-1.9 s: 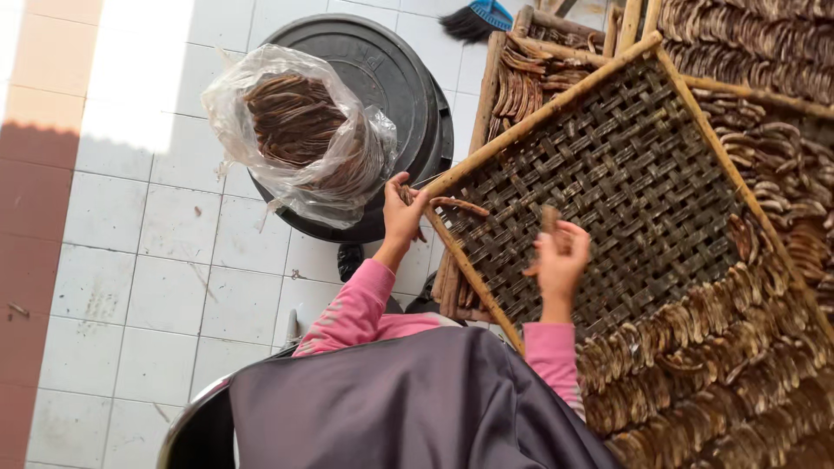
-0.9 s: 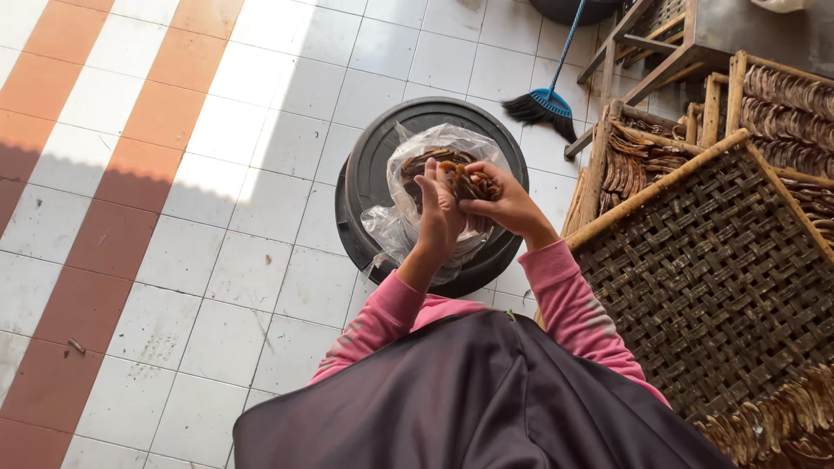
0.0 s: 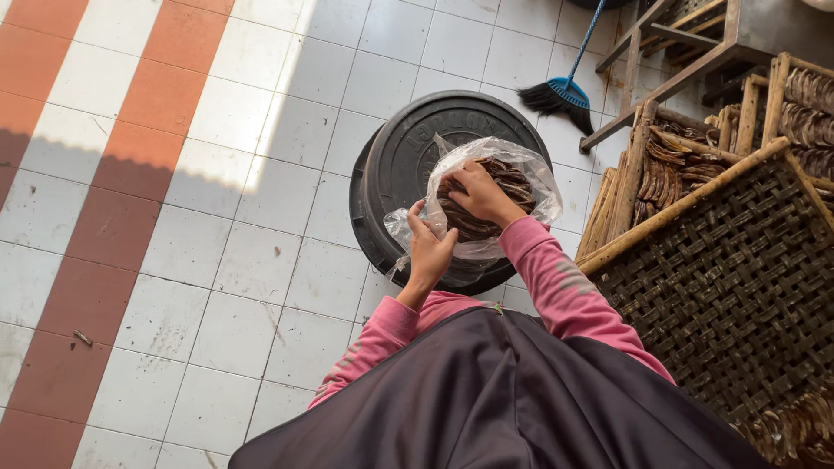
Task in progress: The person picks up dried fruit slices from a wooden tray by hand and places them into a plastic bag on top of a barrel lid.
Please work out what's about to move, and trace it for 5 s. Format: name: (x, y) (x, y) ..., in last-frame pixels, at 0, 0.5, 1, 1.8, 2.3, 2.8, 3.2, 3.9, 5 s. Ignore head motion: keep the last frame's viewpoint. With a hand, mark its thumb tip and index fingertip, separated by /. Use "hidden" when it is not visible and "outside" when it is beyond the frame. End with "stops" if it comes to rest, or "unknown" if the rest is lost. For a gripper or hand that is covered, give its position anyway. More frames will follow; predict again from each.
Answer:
woven bamboo drying tray: (753, 380) (753, 380) (753, 380) (726, 374) (759, 409) (760, 420) (767, 443) (709, 404) (689, 390)
clear plastic bag of dried fruit slices: (489, 198) (479, 207) (456, 213) (406, 227) stops
left hand: (453, 227)/(420, 200) (447, 236)/(420, 201) (450, 231)/(411, 205) (553, 222)/(529, 199) (593, 244)/(575, 206) (582, 234)/(562, 196) (568, 235)/(547, 203) (554, 224)/(542, 174) (764, 333)/(794, 333)
right hand: (451, 196)/(447, 174) (435, 205)/(447, 173) (453, 205)/(458, 173) outside outside outside outside outside outside

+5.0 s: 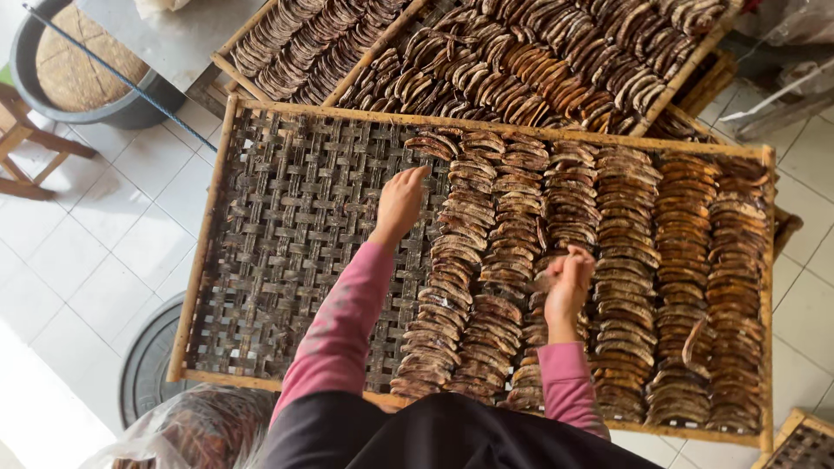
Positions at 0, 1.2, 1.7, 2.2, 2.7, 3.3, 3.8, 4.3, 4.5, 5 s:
handful of dried fruit slices: (433, 145) (411, 134) (411, 133) (363, 204) (415, 187) (503, 132) (506, 127) (502, 136) (498, 133) (448, 226)
left hand: (416, 190)/(424, 166) (376, 150)/(357, 133) (416, 145)/(419, 124) (369, 214)/(356, 201) (415, 193)/(395, 169) (485, 136)/(504, 112) (481, 138)/(500, 114) (481, 145)/(491, 113) (477, 141)/(481, 108) (440, 227)/(417, 200)
right hand: (577, 256)/(569, 253) (419, 156)/(419, 156) (501, 228)/(498, 223) (409, 137)/(411, 143) (436, 176)/(432, 172) (517, 136)/(514, 140) (520, 148)/(514, 141) (521, 154)/(517, 146) (530, 156)/(522, 136) (473, 214)/(469, 211)

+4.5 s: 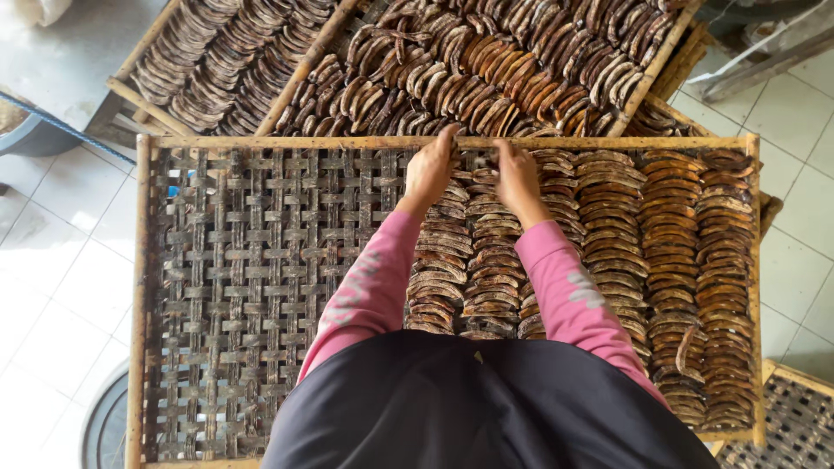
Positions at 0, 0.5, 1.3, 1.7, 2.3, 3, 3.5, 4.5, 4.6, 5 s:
handful of dried fruit slices: (474, 154) (437, 269) outside outside outside hidden hidden hidden hidden hidden
handful of dried fruit slices: hidden hidden hidden hidden hidden hidden hidden outside outside (425, 465)
left hand: (450, 157)/(451, 123) (422, 277)/(392, 244) outside outside outside outside outside outside outside (407, 463)/(418, 449)
right hand: (510, 168)/(499, 147) (457, 255)/(452, 250) outside outside outside outside outside outside outside outside

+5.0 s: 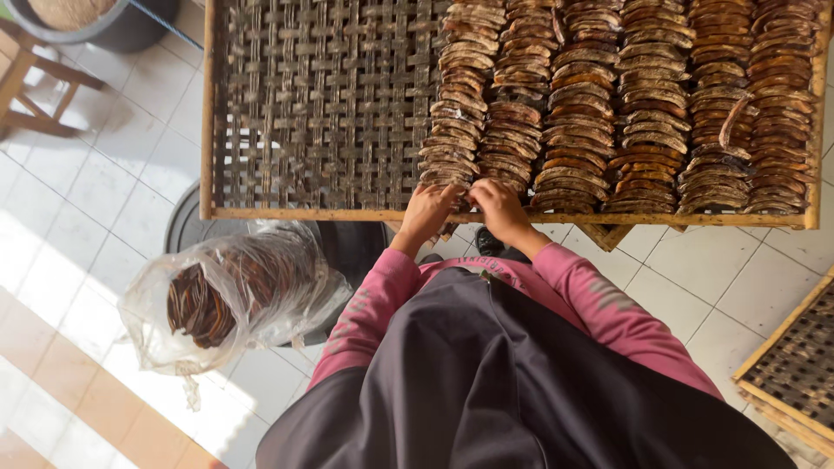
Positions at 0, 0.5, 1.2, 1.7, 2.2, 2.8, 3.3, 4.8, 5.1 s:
handful of dried fruit slices: (465, 199) (476, 194) (471, 195) (469, 192) (474, 188) (480, 191) (516, 182) (490, 182) (490, 180)
left hand: (448, 203)/(458, 185) (443, 205)/(462, 186) (452, 198)/(464, 181) (441, 188)/(451, 172) (445, 200)/(454, 171) (403, 165)/(408, 149) (454, 199)/(453, 168) (457, 183)/(470, 156) (445, 172)/(450, 149)
right hand: (476, 202)/(476, 198) (513, 173)/(512, 166) (482, 203)/(482, 193) (484, 194)/(486, 192) (498, 185)/(492, 175) (488, 195)/(477, 184) (509, 171)/(509, 162) (503, 189)/(496, 169) (502, 191)/(495, 169)

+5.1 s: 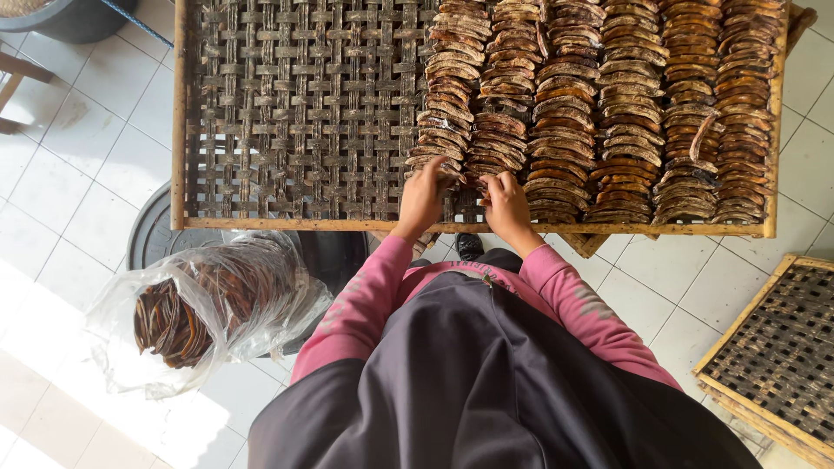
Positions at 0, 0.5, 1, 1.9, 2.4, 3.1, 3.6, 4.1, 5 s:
clear plastic bag of dried fruit slices: (203, 310) (203, 310) (203, 310) (203, 310) (203, 310) (203, 310) (203, 310) (203, 310) (174, 320)
handful of dried fruit slices: (480, 190) (482, 198) (525, 202) (517, 195) (504, 183) (410, 197) (373, 199) (175, 286) (139, 368)
left hand: (436, 181)/(441, 159) (445, 187)/(436, 159) (431, 182)/(452, 157) (440, 201)/(444, 186) (443, 191)/(439, 164) (421, 198)/(407, 176) (374, 207)/(347, 187) (129, 342)/(148, 288) (151, 396)/(141, 386)
right hand: (491, 201)/(485, 179) (495, 199)/(484, 187) (526, 177)/(522, 169) (513, 180)/(509, 174) (492, 189)/(498, 185) (489, 195)/(480, 184) (368, 194)/(365, 184) (172, 297)/(160, 277) (164, 382)/(132, 382)

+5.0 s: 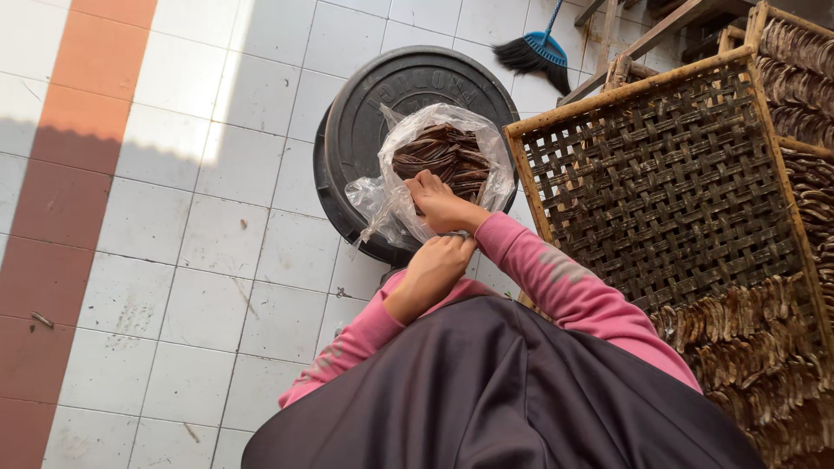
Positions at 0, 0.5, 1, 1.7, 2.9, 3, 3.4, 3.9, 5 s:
clear plastic bag of dried fruit slices: (440, 172) (431, 174) (426, 186) (444, 192) stops
handful of dried fruit slices: (424, 186) (416, 167) hidden hidden hidden hidden hidden hidden hidden
handful of dried fruit slices: hidden hidden hidden (676, 406) (674, 391) (699, 409) (694, 462) (669, 399) (680, 407)
small bunch of dried fruit slices: hidden hidden hidden hidden (629, 348) (633, 343) (659, 354) (640, 344) (665, 343)
left hand: (461, 257)/(468, 244) (396, 186)/(367, 155) (398, 190)/(358, 170) (640, 362)/(672, 356) (636, 322)/(651, 330) (640, 323)/(656, 330) (651, 367)/(673, 357) (657, 323)/(668, 311) (683, 326)/(692, 310)
right hand: (417, 215)/(405, 183) (396, 151)/(430, 128) (446, 141)/(443, 127) (669, 398)/(677, 397) (664, 389)/(667, 388) (683, 401)/(687, 402) (709, 453)/(710, 448) (657, 394)/(668, 395) (669, 398)/(674, 396)

